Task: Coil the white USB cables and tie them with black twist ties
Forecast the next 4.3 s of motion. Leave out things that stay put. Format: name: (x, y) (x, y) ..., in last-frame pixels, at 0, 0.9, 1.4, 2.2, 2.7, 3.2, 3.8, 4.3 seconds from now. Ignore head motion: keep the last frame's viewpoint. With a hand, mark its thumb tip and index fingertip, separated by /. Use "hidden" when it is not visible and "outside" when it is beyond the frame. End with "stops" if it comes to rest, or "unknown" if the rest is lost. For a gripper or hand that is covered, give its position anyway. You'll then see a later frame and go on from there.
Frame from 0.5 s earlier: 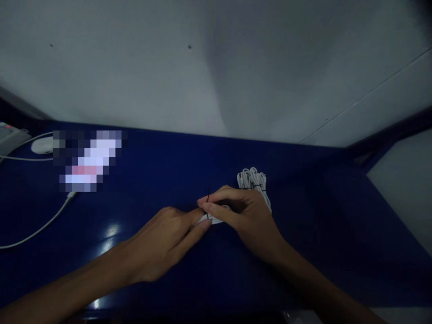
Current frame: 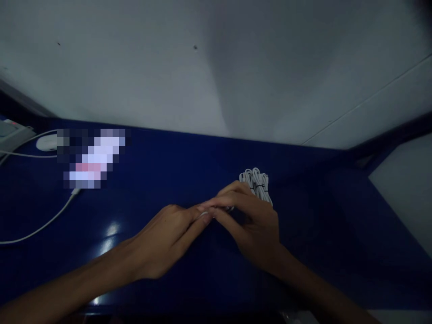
coiled white USB cable: (211, 212) (205, 211) (211, 215) (222, 234) (206, 215) (193, 202) (187, 208) (205, 210)
left hand: (211, 217)/(201, 242) (208, 212)/(211, 193) (207, 216)/(227, 204) (208, 232)/(236, 235) (202, 206)/(206, 206) (194, 188)/(191, 190) (201, 203)/(206, 200) (204, 205)/(213, 200)
right hand: (210, 207)/(202, 210) (213, 194)/(212, 197) (212, 194)/(213, 195) (207, 203)/(209, 211) (206, 204)/(207, 210) (198, 218)/(195, 228) (206, 214)/(194, 217) (210, 204)/(205, 205)

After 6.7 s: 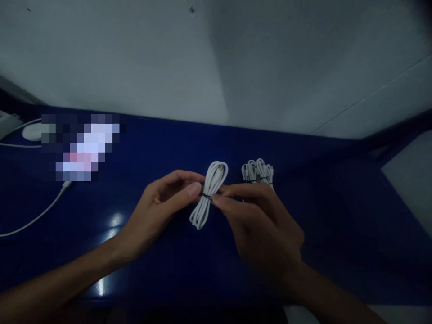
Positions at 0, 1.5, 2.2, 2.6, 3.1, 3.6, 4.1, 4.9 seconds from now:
coiled white USB cable: (207, 195) (198, 183) (205, 184) (205, 187) (201, 200) (205, 191) (207, 207) (207, 193)
left hand: (201, 187)/(207, 187) (201, 201)/(201, 183) (207, 202)/(208, 190) (204, 203)/(206, 191) (197, 209)/(212, 207) (207, 212)/(199, 188) (201, 203)/(218, 196) (206, 192)/(213, 194)
right hand: (223, 198)/(214, 203) (227, 197)/(224, 184) (216, 203)/(207, 198) (219, 193)/(210, 200) (211, 197)/(209, 208) (220, 189)/(216, 197) (215, 194)/(212, 204) (219, 190)/(216, 198)

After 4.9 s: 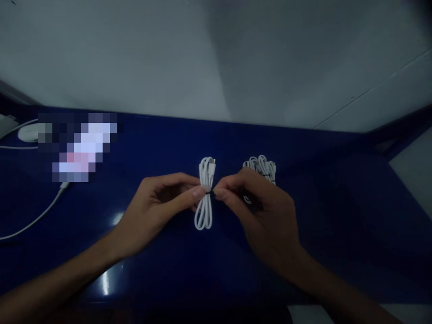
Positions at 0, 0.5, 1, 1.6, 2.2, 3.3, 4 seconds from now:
coiled white USB cable: (206, 193) (220, 209) (206, 193) (200, 184) (205, 195) (204, 195) (193, 178)
left hand: (205, 192)/(212, 193) (203, 211)/(227, 197) (207, 205)/(208, 191) (205, 194)/(211, 184) (207, 201)/(218, 182) (198, 194)/(209, 178) (191, 180)/(197, 169)
right hand: (219, 189)/(216, 198) (212, 195)/(213, 210) (210, 193)/(206, 203) (218, 190)/(214, 198) (214, 198)/(220, 196) (217, 196)/(211, 192) (200, 210)/(196, 174)

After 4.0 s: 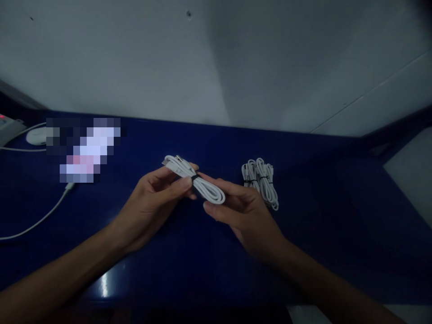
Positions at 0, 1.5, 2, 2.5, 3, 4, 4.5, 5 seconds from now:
coiled white USB cable: (194, 179) (211, 224) (210, 223) (207, 218) (206, 216) (201, 199) (199, 197) (198, 189)
left hand: (192, 181)/(198, 171) (207, 221)/(220, 215) (206, 219)/(232, 209) (203, 214)/(231, 205) (203, 214)/(229, 203) (212, 208)/(214, 196) (211, 205)/(213, 191) (207, 199)/(212, 185)
right hand: (201, 209)/(198, 175) (220, 185)/(208, 199) (220, 183)/(207, 197) (219, 184)/(206, 194) (218, 184)/(206, 196) (219, 185)/(217, 218) (216, 188)/(211, 211) (212, 192)/(205, 209)

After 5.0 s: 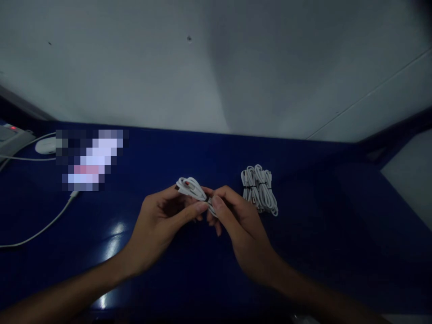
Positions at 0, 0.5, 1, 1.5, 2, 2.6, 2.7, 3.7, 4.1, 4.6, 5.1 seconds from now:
coiled white USB cable: (199, 195) (200, 192) (201, 194) (200, 197) (225, 218) (280, 191) (277, 190) (232, 194) (193, 195) (173, 197) (172, 196)
bunch of tied white cables: (259, 189) (259, 189) (259, 189) (259, 189) (259, 189) (259, 189) (259, 189) (213, 192) (176, 197) (158, 197) (158, 195)
left hand: (208, 205)/(212, 192) (203, 203)/(207, 193) (207, 205)/(209, 195) (210, 207)/(211, 199) (219, 239)/(226, 220) (214, 211)/(223, 201) (213, 209)/(222, 200) (192, 193)/(193, 193) (188, 188)/(167, 179) (170, 190)/(150, 175) (173, 191)/(151, 180)
right hand: (212, 198)/(205, 215) (201, 207)/(201, 214) (204, 211)/(207, 214) (205, 212)/(208, 219) (224, 241)/(226, 236) (280, 194)/(282, 192) (279, 191)/(281, 190) (230, 195)/(236, 194) (192, 195)/(196, 194) (176, 198)/(179, 195) (171, 191)/(178, 196)

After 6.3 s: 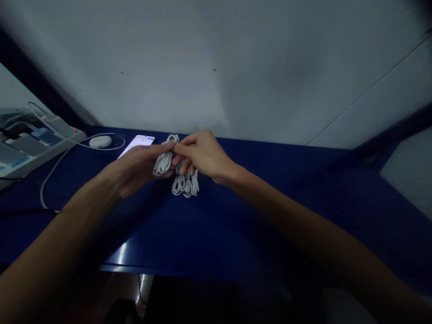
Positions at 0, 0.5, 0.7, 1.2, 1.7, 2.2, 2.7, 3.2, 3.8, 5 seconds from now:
coiled white USB cable: (194, 184) (194, 184) (194, 184) (194, 184) (194, 184) (194, 184) hidden hidden (202, 178) (195, 170)
bunch of tied white cables: (165, 157) (170, 164) (179, 167) (177, 170) (173, 179) (174, 179) (178, 177) stops
right hand: (171, 145)/(172, 159) (179, 173)/(188, 174) (189, 175)/(198, 172) (198, 168)/(208, 178) (178, 166)/(190, 178) (181, 164)/(192, 167) (192, 177)/(212, 152) (196, 179)/(210, 158) (190, 168)/(201, 156) (184, 154)/(184, 149)

